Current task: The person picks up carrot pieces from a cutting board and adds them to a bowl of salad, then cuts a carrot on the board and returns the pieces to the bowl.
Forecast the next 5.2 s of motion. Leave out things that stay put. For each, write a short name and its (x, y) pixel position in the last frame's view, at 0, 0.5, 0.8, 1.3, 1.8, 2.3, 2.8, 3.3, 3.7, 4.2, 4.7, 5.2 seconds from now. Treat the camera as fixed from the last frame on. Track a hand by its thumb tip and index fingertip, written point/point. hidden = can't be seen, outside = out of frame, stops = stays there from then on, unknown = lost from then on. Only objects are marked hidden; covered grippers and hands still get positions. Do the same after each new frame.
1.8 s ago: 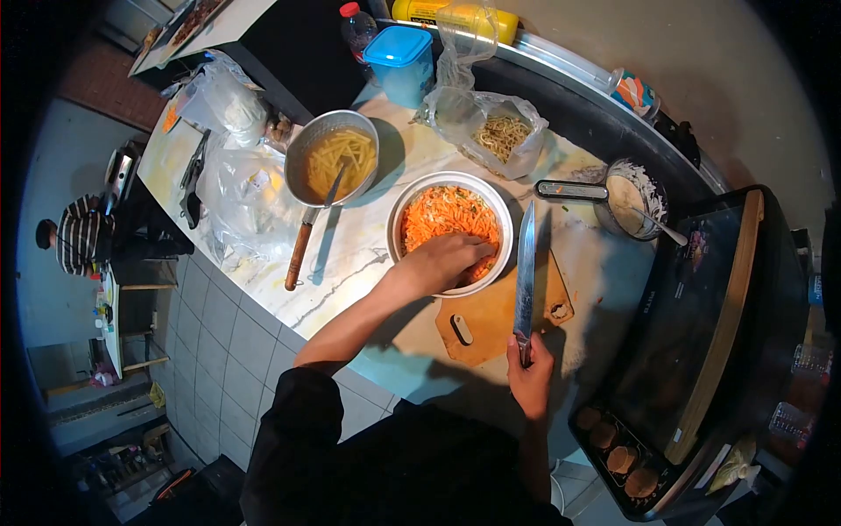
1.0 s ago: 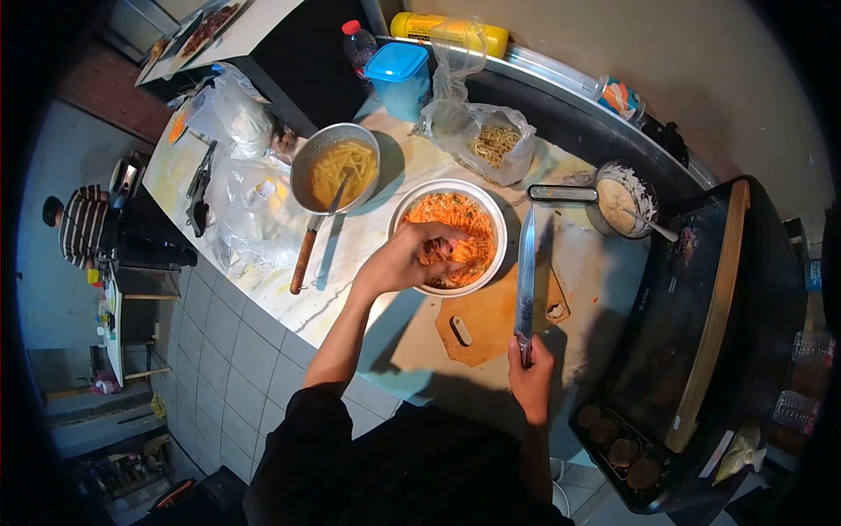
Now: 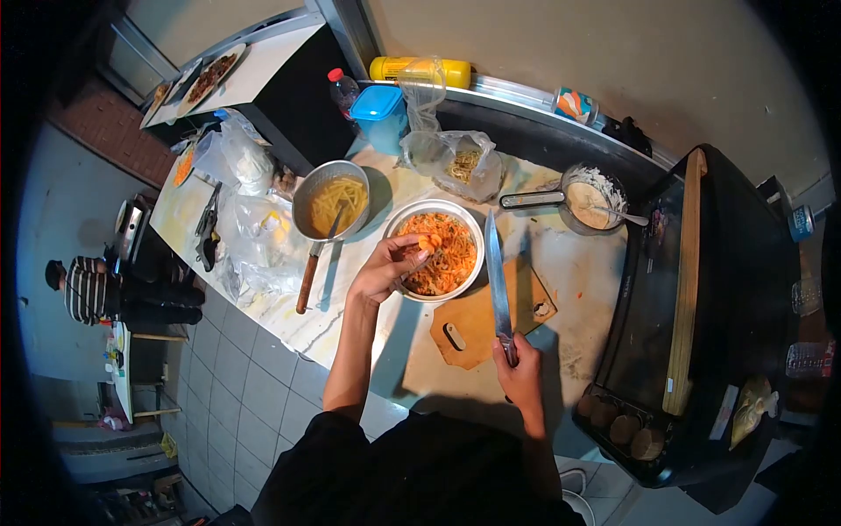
large kitchen knife: (498, 289) (466, 285) (481, 285) (546, 305) (544, 309) (570, 294) (540, 244) (533, 245) (516, 259) (525, 265) (526, 266) (532, 270)
bunch of carrot chunks: (430, 243) (433, 249) (438, 249) (506, 279) (521, 301) stops
left hand: (424, 251)/(429, 238) (428, 260)/(434, 243) (437, 262)/(441, 243) (508, 287)/(514, 271) (516, 301)/(527, 288) (446, 261)/(451, 240) (429, 270)/(441, 261) (453, 274)/(455, 267) (452, 278)/(457, 269) (441, 263)/(449, 250) (431, 258)/(439, 241) (500, 300)/(506, 287)
right hand: (495, 338)/(506, 350) (471, 331)/(487, 342) (483, 334)/(497, 345) (531, 348)/(532, 357) (530, 349)/(532, 357) (557, 332)/(563, 332) (547, 287)/(558, 271) (548, 284)/(558, 279) (527, 298)/(537, 290) (531, 306)/(540, 300) (532, 309)/(542, 307) (533, 313)/(541, 314)

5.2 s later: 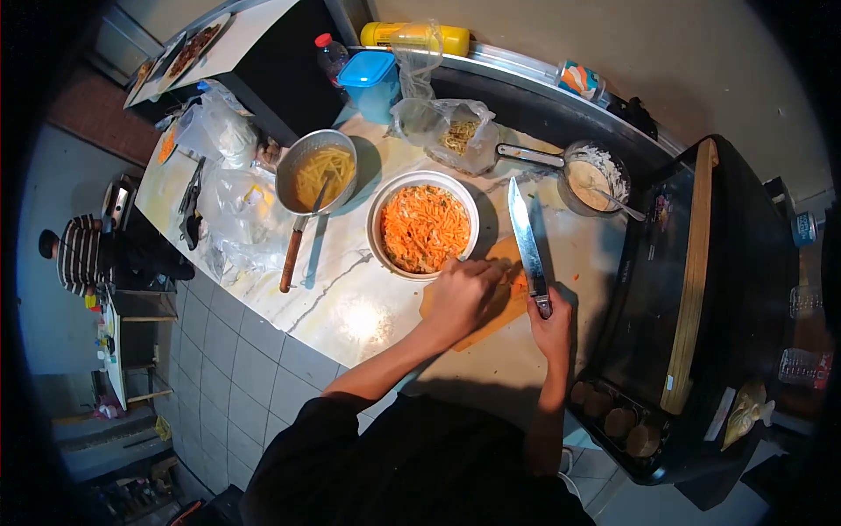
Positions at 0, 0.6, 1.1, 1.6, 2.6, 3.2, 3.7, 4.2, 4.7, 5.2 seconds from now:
large kitchen knife: (528, 250) (527, 247) (496, 230) (500, 241) (514, 268) (497, 296) (504, 287) (501, 283) stops
small carrot piece: hidden hidden hidden hidden (406, 227) (471, 317) (482, 287) (484, 291) stops
left hand: (495, 281)/(501, 267) (470, 284)/(481, 266) (429, 242)/(441, 241) (440, 249)/(441, 249) (412, 232)/(415, 222) (484, 318)/(485, 313) (481, 289)/(483, 281) stops
right hand: (528, 295)/(537, 296) (522, 294)/(527, 295) (500, 278)/(508, 286) (504, 288)/(508, 288) (509, 315)/(514, 320) (491, 340)/(499, 344) (497, 328)/(502, 327) (496, 324)/(501, 322) (496, 322)/(500, 323) (490, 322)/(494, 327)

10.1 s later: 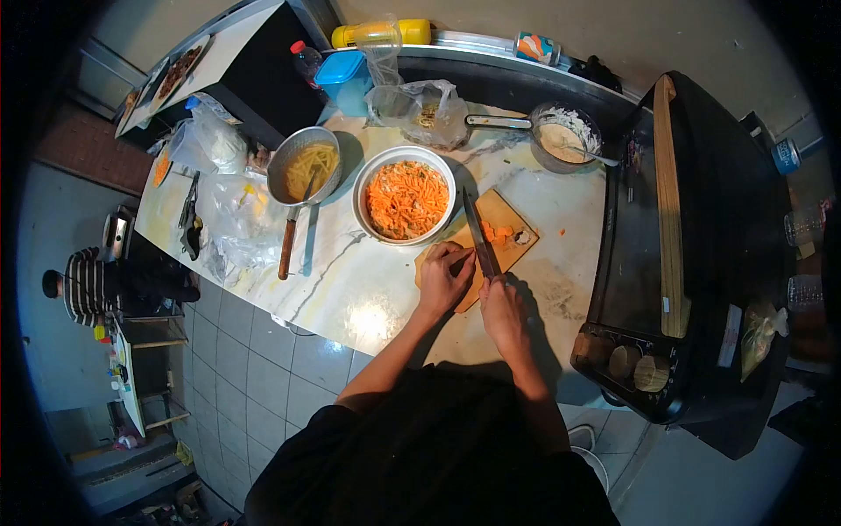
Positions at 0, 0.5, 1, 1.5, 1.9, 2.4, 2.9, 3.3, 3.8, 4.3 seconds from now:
right hand: (484, 278)/(495, 283) (482, 278)/(494, 283) (482, 280)/(492, 286) (488, 273)/(499, 281) (493, 275)/(501, 282) (488, 282)/(498, 285) (487, 282)/(498, 284) (487, 282)/(498, 285) (491, 279)/(500, 286) (504, 278)/(514, 281)

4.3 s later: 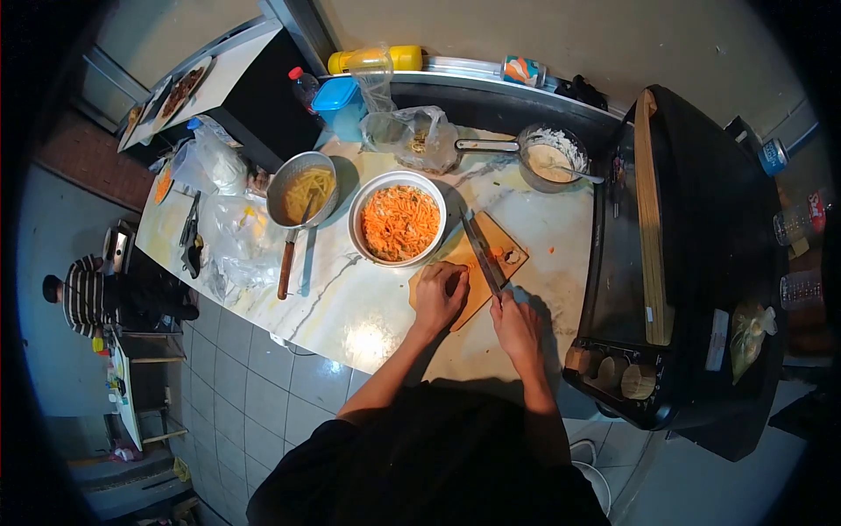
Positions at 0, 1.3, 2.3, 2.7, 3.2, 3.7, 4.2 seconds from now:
large kitchen knife: (482, 260) (478, 282) (417, 223) (425, 220) (448, 229) (450, 231) (457, 232)
small carrot piece: (467, 271) (461, 275) (374, 218) (378, 214) hidden hidden hidden
left hand: (465, 273)/(461, 265) (462, 272)/(460, 264) (380, 223)/(374, 208) (381, 218)/(376, 207) (402, 240)/(405, 217) (410, 252)/(418, 236) (399, 237)/(407, 223)
right hand: (494, 296)/(505, 299) (481, 312)/(487, 320) (438, 259)/(448, 262) (445, 255)/(455, 262) (461, 265)/(472, 275) (464, 270)/(474, 278) (470, 271)/(480, 281)

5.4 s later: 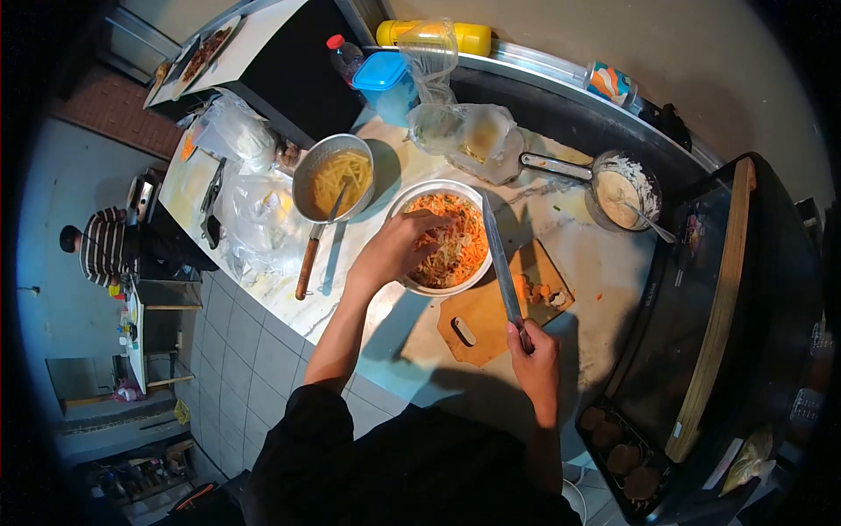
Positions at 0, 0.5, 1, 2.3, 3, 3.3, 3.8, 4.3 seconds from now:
large kitchen knife: (503, 272) (504, 274) (507, 276) (502, 278) (507, 284) (509, 290) (530, 305) (543, 313)
small carrot chunk: hidden hidden hidden hidden (432, 236) (431, 235) (425, 229) (507, 313)
left hand: (434, 246)/(450, 220) (434, 263)/(449, 223) (432, 253)/(448, 210) (424, 259)/(433, 217) (431, 246)/(436, 230) (429, 243)/(434, 227) (426, 238)/(423, 221) (501, 315)/(507, 308)
right hand: (510, 324)/(516, 332) (509, 323)/(516, 333) (512, 326)/(519, 335) (508, 329)/(516, 340) (511, 333)/(520, 346) (513, 339)/(522, 352) (528, 354)/(534, 365) (534, 355)/(538, 366)

